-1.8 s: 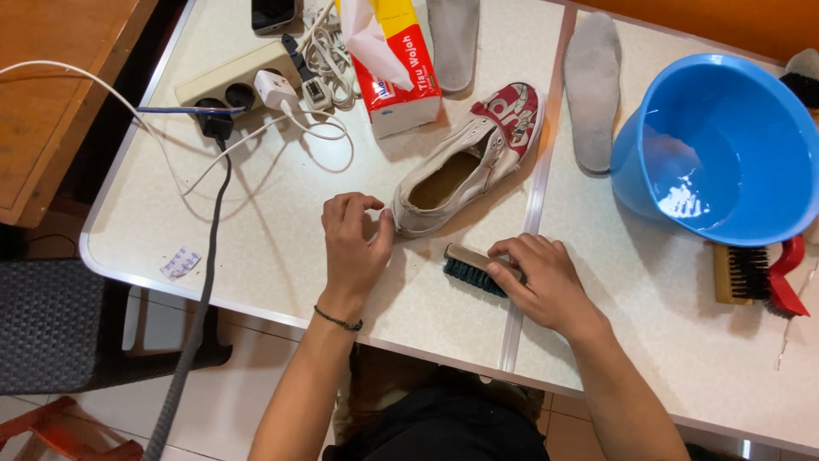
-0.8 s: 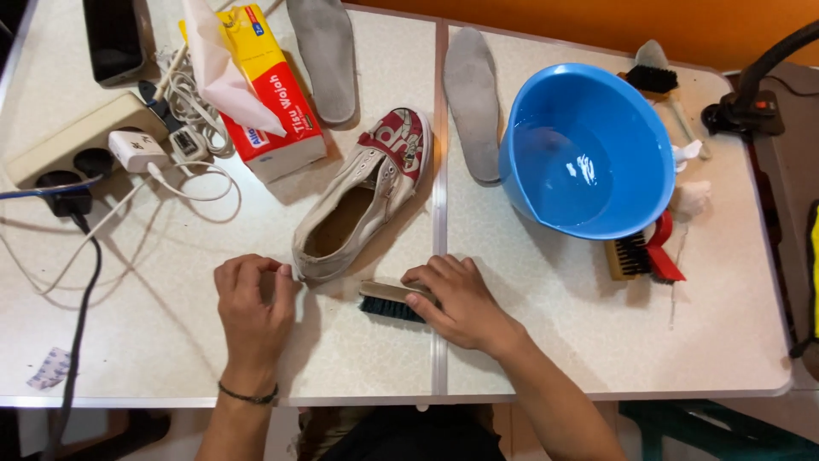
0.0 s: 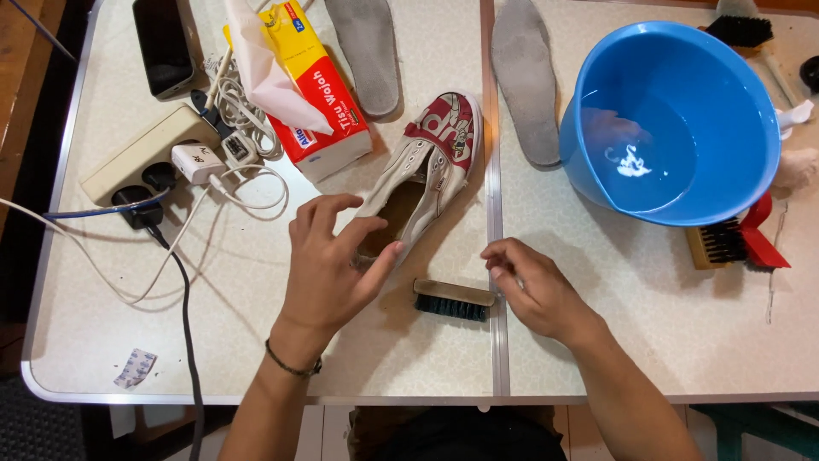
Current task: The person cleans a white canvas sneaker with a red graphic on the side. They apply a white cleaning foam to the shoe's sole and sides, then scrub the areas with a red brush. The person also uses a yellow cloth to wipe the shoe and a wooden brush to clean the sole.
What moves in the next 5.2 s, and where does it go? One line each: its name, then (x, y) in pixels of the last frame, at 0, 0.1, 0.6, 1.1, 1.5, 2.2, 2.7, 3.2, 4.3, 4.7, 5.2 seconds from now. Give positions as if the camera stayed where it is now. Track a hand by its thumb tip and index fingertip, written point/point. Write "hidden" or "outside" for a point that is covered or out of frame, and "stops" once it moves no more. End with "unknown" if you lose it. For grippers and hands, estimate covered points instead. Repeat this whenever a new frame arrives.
white canvas sneaker with red graphic: (420, 179) (423, 177) (414, 184) (424, 212) (424, 208) (469, 226) (498, 241) (478, 226) (459, 203) (447, 212) (407, 229)
wooden brush with dark green bristles: (453, 300) (453, 301) (467, 301) (521, 235) (525, 237) (533, 231) (538, 227) stops
left hand: (397, 244)/(381, 229) (421, 225)/(397, 217) (424, 182)/(415, 177) (423, 219)/(426, 197) (422, 221)/(428, 196) (453, 263)/(487, 261) (468, 269)/(490, 256) (443, 246)/(458, 217) (473, 254)/(461, 268) (468, 241)/(457, 249) (421, 208)/(411, 205)
right hand: (497, 269)/(484, 260) (464, 309)/(462, 280) (472, 312)/(474, 289) (515, 243)/(536, 237) (521, 243)/(537, 230) (529, 274)/(576, 196) (577, 282)/(596, 244) (543, 280)/(570, 260) (503, 300)/(508, 236) (491, 304)/(494, 241) unknown

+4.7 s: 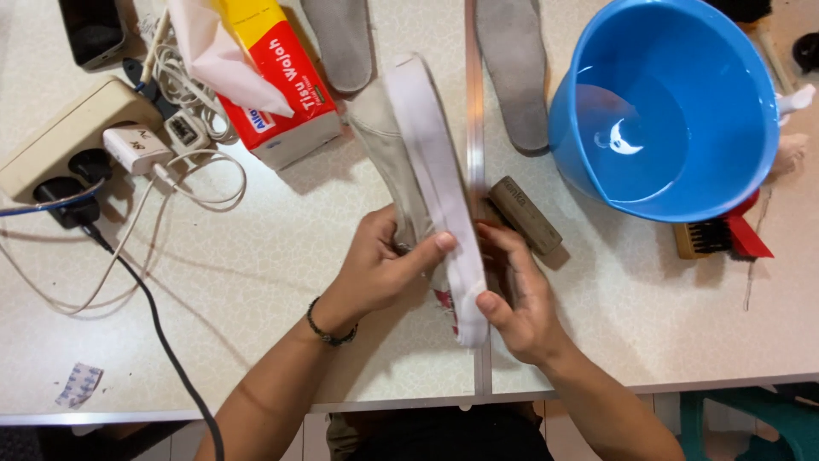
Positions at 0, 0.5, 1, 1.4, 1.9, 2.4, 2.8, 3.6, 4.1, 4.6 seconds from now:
white canvas sneaker with red graphic: (429, 199) (393, 217) (403, 220) (402, 223) (407, 223) (395, 228) (396, 228) (353, 218) (332, 205) (281, 186)
black and white foam pump bottle: (793, 101) (793, 101) (793, 101) (793, 101) (793, 101) (793, 101) (787, 111) (597, 301) (713, 264) (713, 263)
left hand: (454, 236)/(441, 244) (400, 196)/(389, 192) (411, 196)/(397, 191) (404, 199)/(408, 187) (415, 194)/(401, 190) (395, 200)/(400, 184) (394, 202)/(401, 184) (331, 187)/(331, 190) (295, 171)/(316, 128) (234, 164)/(256, 132)

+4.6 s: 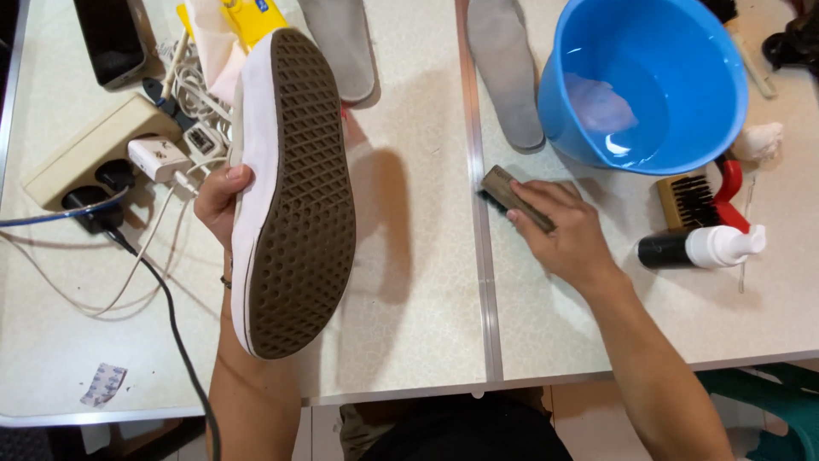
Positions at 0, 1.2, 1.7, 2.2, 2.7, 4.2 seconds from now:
white canvas sneaker with red graphic: (292, 192) (288, 199) (315, 207) (314, 212) (317, 212) (340, 224)
wooden brush with dark green bristles: (516, 201) (460, 154) (557, 196) (608, 178) (483, 202) (555, 288)
black and white foam pump bottle: (697, 247) (697, 247) (697, 247) (697, 247) (697, 247) (729, 231)
blue plastic bucket: (645, 79) (645, 79) (651, 79) (665, 75) (673, 75) (673, 75)
left hand: (248, 173)/(268, 143) (244, 173)/(264, 112) (281, 181)/(309, 105) (277, 187)/(302, 128) (274, 190)/(302, 135) (310, 192)/(323, 141)
right hand: (507, 220)/(504, 189) (457, 190)/(448, 173) (556, 210)/(568, 172) (605, 190)/(621, 161) (491, 210)/(480, 174) (703, 226)/(743, 223)

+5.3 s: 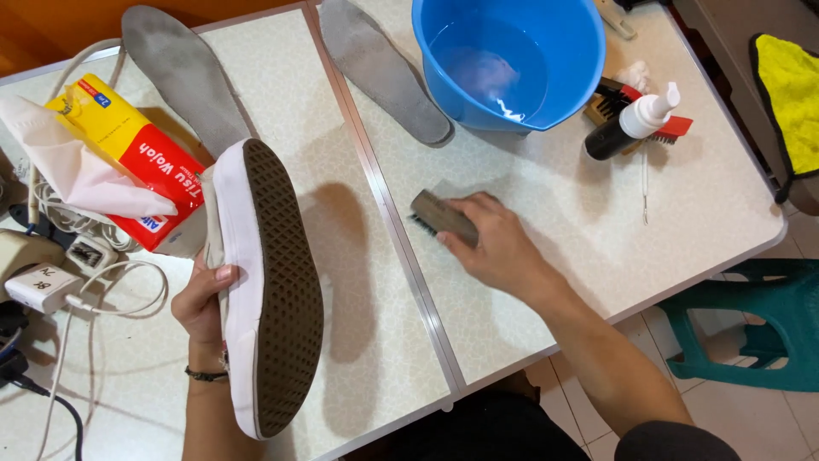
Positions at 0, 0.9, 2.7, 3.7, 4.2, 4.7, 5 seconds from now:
white canvas sneaker with red graphic: (265, 287) (266, 291) (281, 280) (334, 279) (333, 277) (323, 285) (317, 278)
wooden brush with dark green bristles: (444, 220) (591, 194) (567, 196) stops
black and white foam pump bottle: (631, 124) (631, 124) (631, 124) (631, 124) (623, 127) (598, 183) (396, 279)
yellow cloth with black trim: (787, 105) (787, 105) (652, 282) (534, 264) stops
left hand: (230, 271)/(234, 211) (222, 281)/(225, 243) (253, 265)/(271, 229) (335, 264)/(339, 249) (323, 243)/(337, 245) (329, 249)/(326, 270) (314, 238)/(318, 263)
right hand: (449, 232)/(456, 201) (567, 213)/(583, 185) (735, 305)/(725, 269) (563, 223)/(590, 176) (607, 134)/(635, 141) (606, 127)/(590, 134) (391, 312)/(369, 256)

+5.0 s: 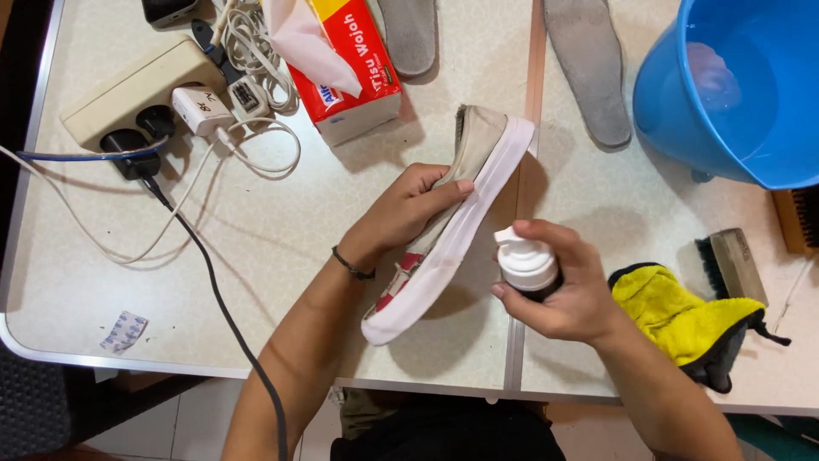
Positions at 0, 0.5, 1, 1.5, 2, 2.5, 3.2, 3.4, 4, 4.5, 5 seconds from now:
white canvas sneaker with red graphic: (452, 225) (463, 239) (463, 238) (463, 243) (463, 247) (462, 249) (456, 246) (449, 247) stops
black and white foam pump bottle: (529, 265) (510, 279) (529, 254) (670, 205) stops
red scrub brush: outside outside outside outside outside outside (710, 315) (642, 352) (569, 219) (542, 230) (555, 244)
left hand: (471, 185)/(459, 211) (489, 203)/(478, 221) (490, 207)/(491, 222) (487, 205)/(472, 225) (486, 205)/(472, 225) (489, 204)/(476, 226) (480, 206)/(470, 221) (473, 210)/(467, 225) (472, 200)/(460, 219) (470, 204)/(466, 220) (466, 205)/(454, 218)
right hand: (497, 293)/(513, 230) (489, 296)/(490, 253) (504, 271)/(518, 227) (645, 203)/(743, 162) (662, 251)/(725, 204) outside unknown

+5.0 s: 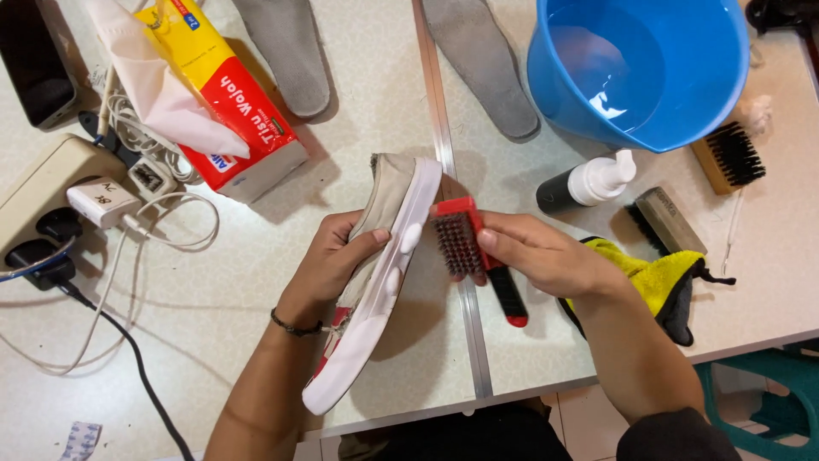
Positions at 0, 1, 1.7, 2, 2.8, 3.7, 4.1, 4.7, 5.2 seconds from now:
red scrub brush: (476, 254) (435, 289) (458, 234) (460, 234) (445, 271) (452, 246) (452, 261) (446, 270) (456, 236)
left hand: (388, 234)/(379, 249) (404, 237)/(391, 257) (406, 236)/(402, 254) (407, 236)/(408, 252) (408, 234)/(386, 258) (405, 232)/(381, 258) (408, 233)/(386, 258) (408, 233)/(388, 255) (406, 230)/(392, 252)
right hand: (481, 232)/(442, 250) (438, 308)/(424, 265) (451, 276)/(447, 227) (453, 273)/(446, 224) (445, 293)/(431, 253) (444, 285)/(434, 239) (451, 286)/(441, 242) (449, 290)/(438, 246) (453, 268)/(444, 229)

